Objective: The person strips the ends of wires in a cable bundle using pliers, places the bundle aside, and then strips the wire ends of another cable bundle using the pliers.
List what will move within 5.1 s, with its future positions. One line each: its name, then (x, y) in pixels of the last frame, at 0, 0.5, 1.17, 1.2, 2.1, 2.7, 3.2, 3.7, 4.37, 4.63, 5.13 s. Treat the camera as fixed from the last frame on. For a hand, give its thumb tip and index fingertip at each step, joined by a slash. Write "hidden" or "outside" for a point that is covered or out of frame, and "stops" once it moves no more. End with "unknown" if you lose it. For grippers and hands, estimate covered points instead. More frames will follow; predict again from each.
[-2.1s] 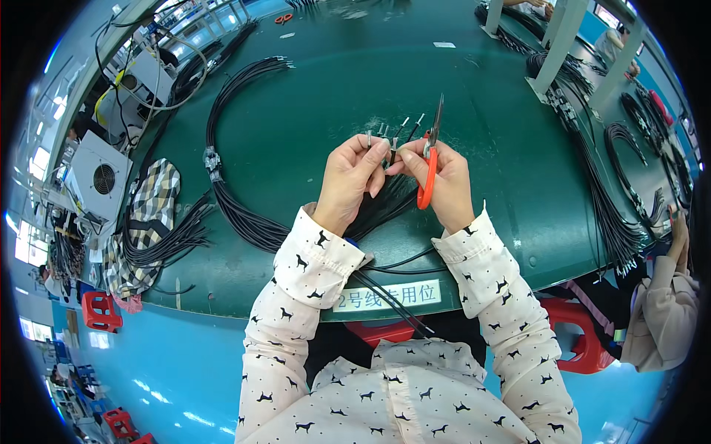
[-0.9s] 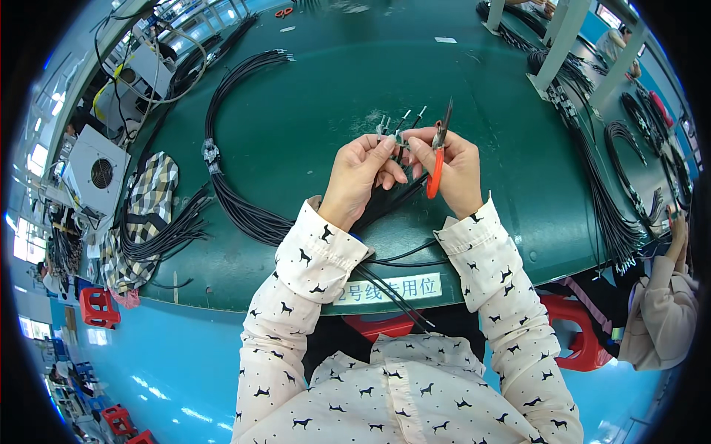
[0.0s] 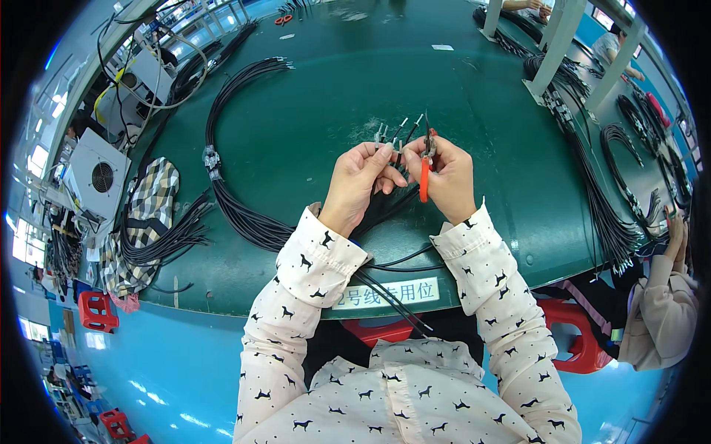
red-handled scissor-style pliers: (425, 164) (440, 151) (437, 162) (437, 162) (434, 167) (431, 168) (425, 167) (435, 160) (407, 187) stops
left hand: (386, 145)/(393, 155) (377, 141)/(387, 151) (385, 146)/(393, 155) (385, 146)/(393, 155) (389, 148)/(396, 158) (401, 151)/(402, 150) (391, 153)/(390, 152) (386, 150)/(388, 143) (368, 142)/(369, 137) (371, 147)/(373, 143) (379, 151)/(380, 144)
right hand: (408, 154)/(409, 151) (413, 149)/(412, 144) (407, 152)/(402, 149) (408, 152)/(402, 149) (407, 162)/(406, 156) (406, 153)/(403, 152) (402, 153)/(400, 153) (413, 146)/(405, 147) (387, 165)/(395, 217) (388, 163)/(396, 215) (392, 160)/(402, 214)

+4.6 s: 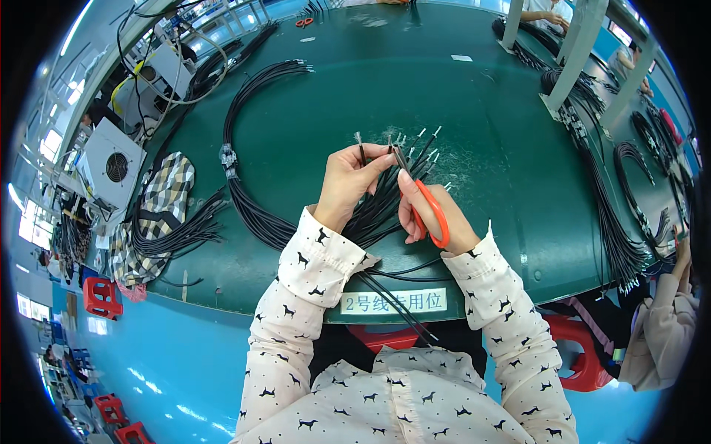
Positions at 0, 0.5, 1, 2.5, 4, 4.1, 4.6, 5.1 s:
red-handled scissor-style pliers: (422, 198) (427, 196) (429, 194) (416, 199) (447, 179) (450, 178) (442, 181) (443, 177)
left hand: (388, 156)/(390, 152) (396, 160)/(397, 153) (396, 160)/(397, 151) (393, 156)/(396, 151) (405, 165)/(407, 158) (402, 162)/(403, 157) stops
right hand: (405, 173)/(409, 225) (409, 170)/(415, 224) (409, 170)/(422, 225) (392, 186)/(417, 227) (418, 167)/(414, 165) (421, 164)/(416, 160) (412, 174)/(410, 165) (417, 169)/(413, 164)

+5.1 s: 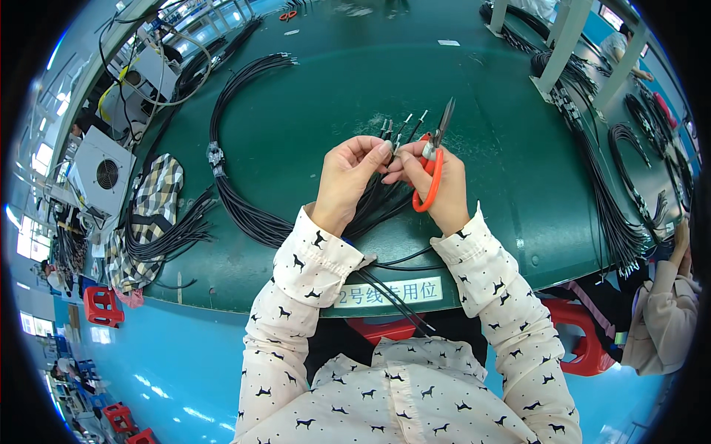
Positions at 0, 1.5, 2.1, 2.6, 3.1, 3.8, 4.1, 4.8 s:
red-handled scissor-style pliers: (431, 162) (432, 164) (432, 165) (435, 164) (418, 174) (397, 195) (397, 195) (389, 198)
left hand: (387, 146)/(390, 148) (389, 149)/(392, 149) (376, 143)/(381, 143) (378, 148)/(383, 146) (362, 143)/(366, 132) (373, 155)/(375, 142) (373, 156)/(375, 142) (365, 152)/(371, 137)
right hand: (403, 155)/(400, 150) (408, 149)/(398, 155) (410, 150)/(399, 155) (412, 149)/(400, 156) (419, 144)/(398, 188) (394, 158)/(392, 214) (392, 159)/(394, 215) (386, 169)/(389, 219)

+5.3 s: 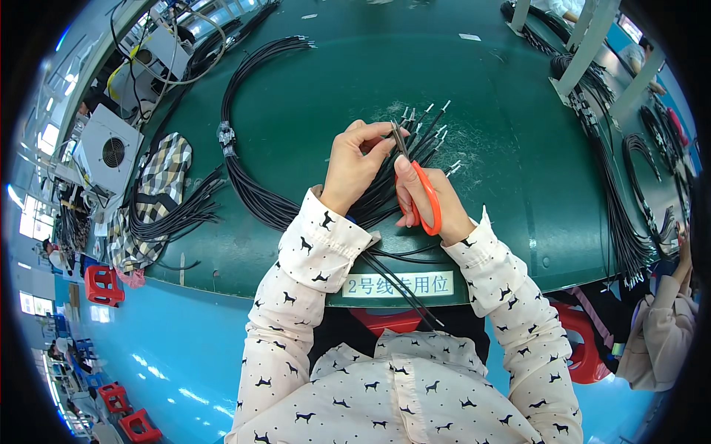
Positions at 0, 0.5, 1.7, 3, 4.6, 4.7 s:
red-handled scissor-style pliers: (418, 183) (419, 181) (565, 198) (563, 215) stops
black cable bundle with stripped white tips: (240, 181) (242, 180) (244, 192) (221, 146) (228, 175) (227, 174)
left hand: (391, 142)/(401, 129) (391, 142)/(400, 130) (291, 234)/(302, 193) (295, 97)/(284, 94) (356, 117)/(349, 116) (353, 112)/(347, 110)
right hand: (405, 155)/(410, 205) (399, 157)/(410, 205) (558, 197)/(568, 202) (521, 202)/(516, 170) (386, 72)/(361, 86) (383, 76)/(359, 89)

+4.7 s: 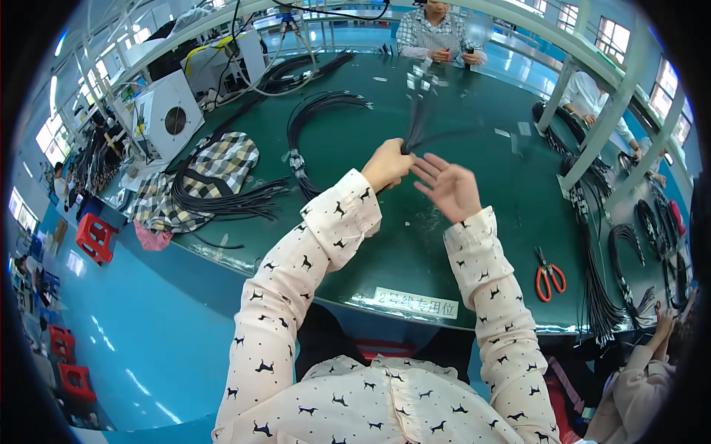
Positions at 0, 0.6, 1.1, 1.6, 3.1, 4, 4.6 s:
black cable bundle with stripped white tips: (306, 183) (333, 185) (383, 246) (396, 307) (424, 322) (602, 243) (589, 222)
left hand: (417, 172)/(410, 169) (300, 174)/(313, 201) (312, 124)/(328, 137) (309, 169)/(309, 185) (367, 159)/(362, 183) (618, 148)/(616, 130) (581, 211)/(565, 204)
right hand: (445, 153)/(424, 157) (477, 131)/(473, 152) (578, 193)/(577, 221) (551, 246)/(553, 255) (586, 280)/(587, 278) (648, 336)/(643, 334) (616, 294)/(609, 291)

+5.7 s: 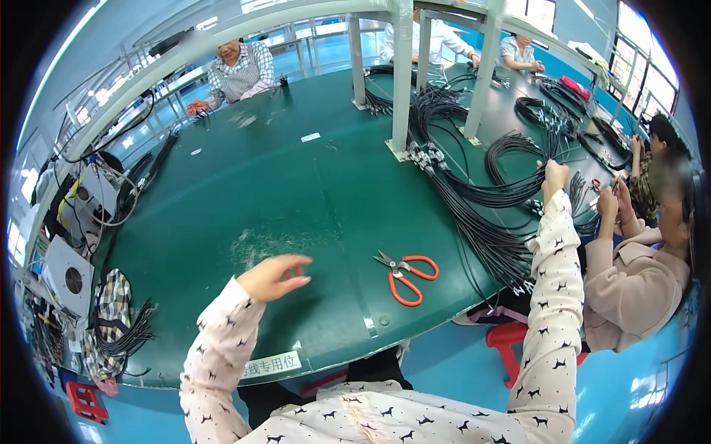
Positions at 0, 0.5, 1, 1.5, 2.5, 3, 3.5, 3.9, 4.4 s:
black cable bundle with stripped white tips: (450, 178) (426, 160) stops
black cable bundle with plain ends: (96, 305) (96, 305) (96, 305) (89, 336) (99, 322) (91, 318) (97, 361) (137, 394) (165, 388)
left hand: (307, 282)/(311, 263) (269, 316)/(271, 301) (211, 334)/(212, 321) (116, 336)/(113, 333) (104, 335)/(104, 339) (89, 316)/(92, 314) (97, 347)/(99, 351) (148, 375)/(153, 376) (139, 321)/(145, 329)
right hand: (548, 156)/(547, 158) (503, 116)/(520, 108) (355, 217)/(349, 194) (221, 366)/(213, 355) (216, 350)/(215, 349) (192, 376)/(192, 373) (142, 328)/(141, 332) (214, 305)/(223, 327) (303, 350)/(305, 365)

